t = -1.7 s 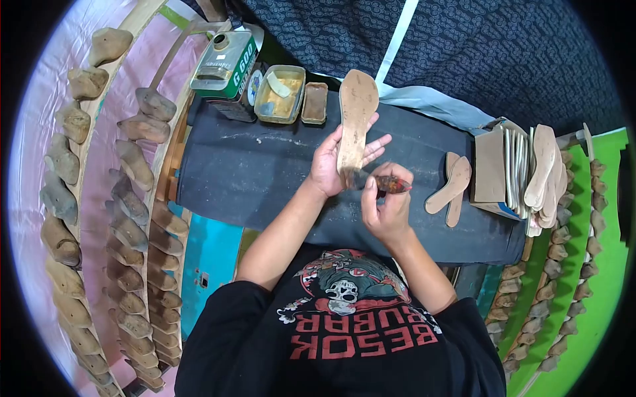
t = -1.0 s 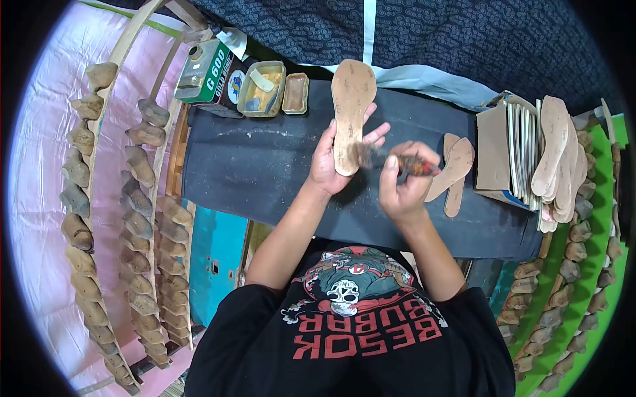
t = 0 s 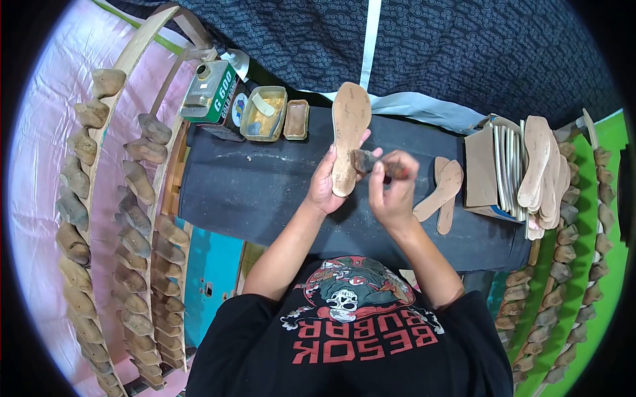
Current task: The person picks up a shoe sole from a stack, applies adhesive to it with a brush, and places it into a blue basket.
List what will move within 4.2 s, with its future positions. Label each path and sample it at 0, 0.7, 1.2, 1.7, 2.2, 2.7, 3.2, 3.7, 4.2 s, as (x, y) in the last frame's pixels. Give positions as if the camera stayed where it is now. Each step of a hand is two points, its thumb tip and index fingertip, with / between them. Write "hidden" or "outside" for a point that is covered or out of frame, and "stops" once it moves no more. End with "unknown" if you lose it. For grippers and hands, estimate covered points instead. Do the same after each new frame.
tan shoe sole: (349, 138) (345, 153) (344, 153) (350, 154) (353, 147) (347, 146) (341, 143) (344, 145) (349, 161)
red-handled glue brush: (381, 166) (382, 191) (387, 183) (390, 180) (376, 169) (356, 173) (360, 179) (362, 177) (366, 192)
left hand: (332, 143)/(356, 127) (326, 157)/(356, 139) (324, 159)/(354, 139) (327, 156)/(358, 141) (329, 147)/(361, 134) (331, 149)/(357, 133) (318, 144)/(350, 129) (324, 147)/(354, 133) (332, 164)/(360, 151)
right hand: (373, 165)/(387, 158) (376, 191)/(383, 187) (382, 184)/(390, 180) (383, 183)/(398, 174) (372, 176)/(387, 166) (356, 177)/(366, 168) (352, 185)/(364, 173) (358, 181)/(368, 170) (366, 203)/(370, 188)

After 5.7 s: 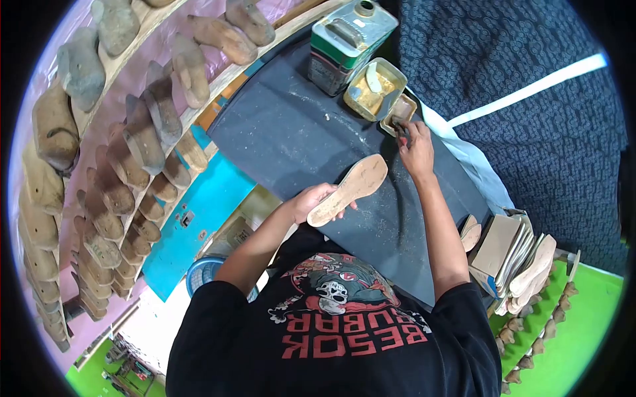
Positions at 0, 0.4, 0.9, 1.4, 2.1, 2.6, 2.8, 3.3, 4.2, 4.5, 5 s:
tan shoe sole: (348, 191) (344, 194) (374, 239) (319, 278) (239, 325) (224, 302) (231, 296) (236, 292) (236, 291) (238, 282) (240, 282)
left hand: (335, 186)/(356, 195) (331, 193)/(353, 195) (374, 256)/(372, 232) (336, 300)/(314, 277) (218, 327)/(208, 317) (220, 322)/(217, 316) (229, 313)/(225, 309) (234, 312)/(229, 307) (222, 293)/(224, 290) (236, 285)/(232, 283) (239, 287)/(231, 284)
right hand: (403, 138)/(404, 123) (407, 143)/(412, 119) (377, 243)/(381, 217) (326, 296)/(320, 273) (254, 337)/(241, 324) (236, 291)/(231, 283) (235, 289)/(231, 280) (244, 279)/(244, 276) (244, 279)/(232, 275) stops

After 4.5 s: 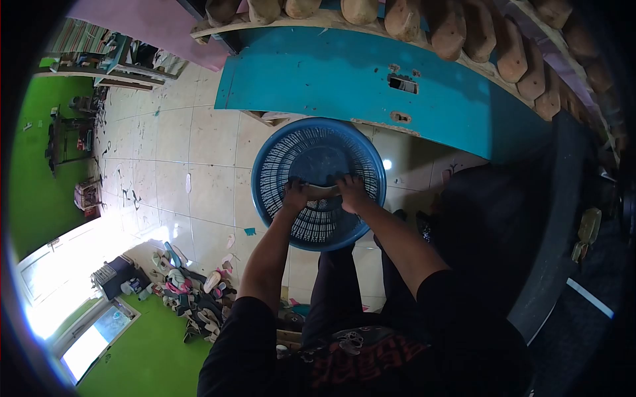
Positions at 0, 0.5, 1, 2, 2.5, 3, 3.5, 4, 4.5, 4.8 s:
left hand: (310, 190)/(303, 182) (311, 196)/(305, 182) (315, 194)/(313, 186) (314, 243)/(315, 243) (385, 209)/(393, 203) (470, 305)/(469, 308) (531, 337)/(527, 339) (525, 351)/(521, 349) (516, 355)/(517, 344) (519, 349)/(511, 346)
right hand: (347, 202)/(338, 181) (347, 204)/(338, 179) (345, 202)/(336, 177) (414, 274)/(415, 268) (398, 297)/(398, 293) (426, 331)/(425, 323) (478, 355)/(474, 349) (499, 364)/(498, 358) (505, 358)/(503, 355) (506, 351)/(507, 347)

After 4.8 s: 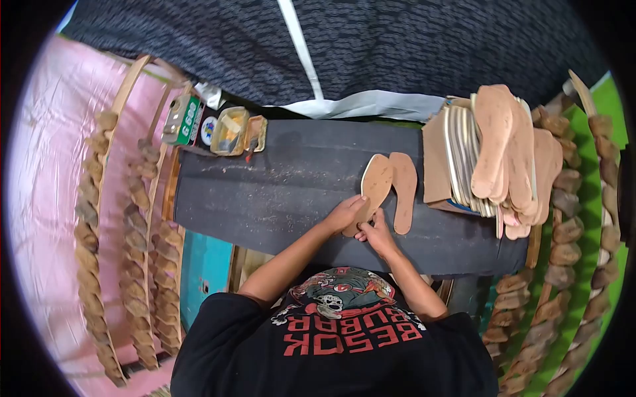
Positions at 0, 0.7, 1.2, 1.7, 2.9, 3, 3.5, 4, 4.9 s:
red-handled glue brush: (250, 150) (250, 150) (250, 150) (250, 150) (252, 134) (253, 131) (254, 115) (256, 112) (258, 122)
tan shoe sole: (371, 196) (353, 205) (322, 215) (279, 210) (261, 201) (260, 200) (256, 196) (251, 191) (247, 200)
left hand: (364, 198)/(371, 200) (344, 206)/(359, 206) (308, 203)/(329, 207) (262, 198)/(283, 200) (243, 193)/(261, 189) (242, 192)/(261, 188) (238, 188)/(255, 183) (231, 184)/(248, 177) (221, 189)/(242, 180)
right hand: (362, 223)/(369, 211) (361, 234)/(356, 219) (350, 206)/(356, 181) (298, 172)/(295, 154) (240, 137)/(242, 133) (242, 132)/(246, 129) (240, 112)/(246, 118) (243, 109)/(252, 117) (248, 119)/(252, 124)

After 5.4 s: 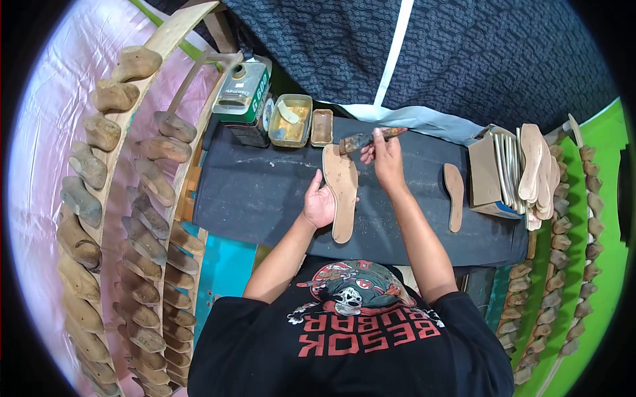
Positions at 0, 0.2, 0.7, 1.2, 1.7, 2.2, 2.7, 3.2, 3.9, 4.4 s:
red-handled glue brush: (372, 137) (373, 138) (386, 154) (388, 179) (392, 202) (400, 198) (398, 198) (396, 196) (421, 158) (421, 166)
tan shoe sole: (342, 194) (353, 197) (373, 200) (383, 203) (376, 199) (379, 193) (386, 191) (386, 197) (394, 202) (396, 202)
left hand: (317, 169)/(350, 167) (329, 169)/(363, 171) (348, 170)/(375, 165) (358, 175)/(388, 172) (357, 170)/(389, 171) (365, 157)/(394, 163) (378, 160)/(407, 168) (379, 167)/(405, 174) (387, 170)/(413, 175) (391, 170)/(418, 177)
right hand: (377, 128)/(371, 135) (373, 134)/(374, 133) (381, 162)/(386, 152) (395, 187)/(397, 176) (402, 214)/(399, 204) (406, 210)/(407, 202) (403, 214)/(401, 202) (400, 212)/(398, 199) (421, 161)/(424, 154) (420, 171)/(421, 161)

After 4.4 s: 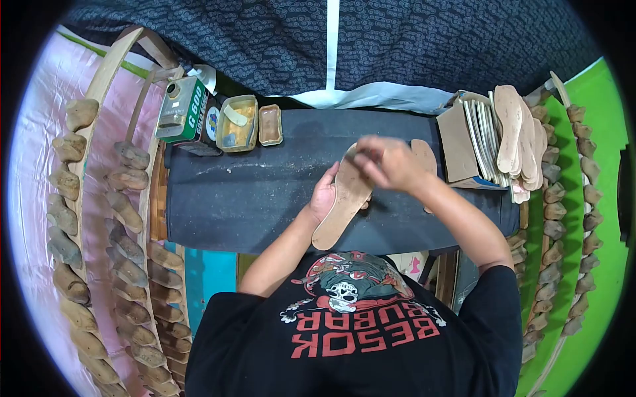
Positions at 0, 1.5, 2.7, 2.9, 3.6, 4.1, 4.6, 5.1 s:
red-handled glue brush: (364, 156) (381, 184) (402, 162) (389, 202) (385, 202) (371, 217) (376, 194) (400, 156)
tan shoe sole: (346, 197) (349, 195) (357, 190) (353, 186) (350, 184) (345, 186) (349, 189) (355, 194)
left hand: (336, 162)/(368, 166) (335, 161)/(367, 165) (331, 157)/(368, 157) (327, 153)/(365, 151) (322, 149)/(361, 144) (319, 149)/(358, 143) (322, 155)/(360, 149) (330, 157)/(366, 153)
right hand: (360, 163)/(361, 151) (382, 190)/(385, 173) (390, 173)/(404, 159) (374, 213)/(387, 195) (372, 214)/(380, 193) (361, 228)/(369, 210) (363, 205)/(377, 187) (388, 161)/(398, 148)

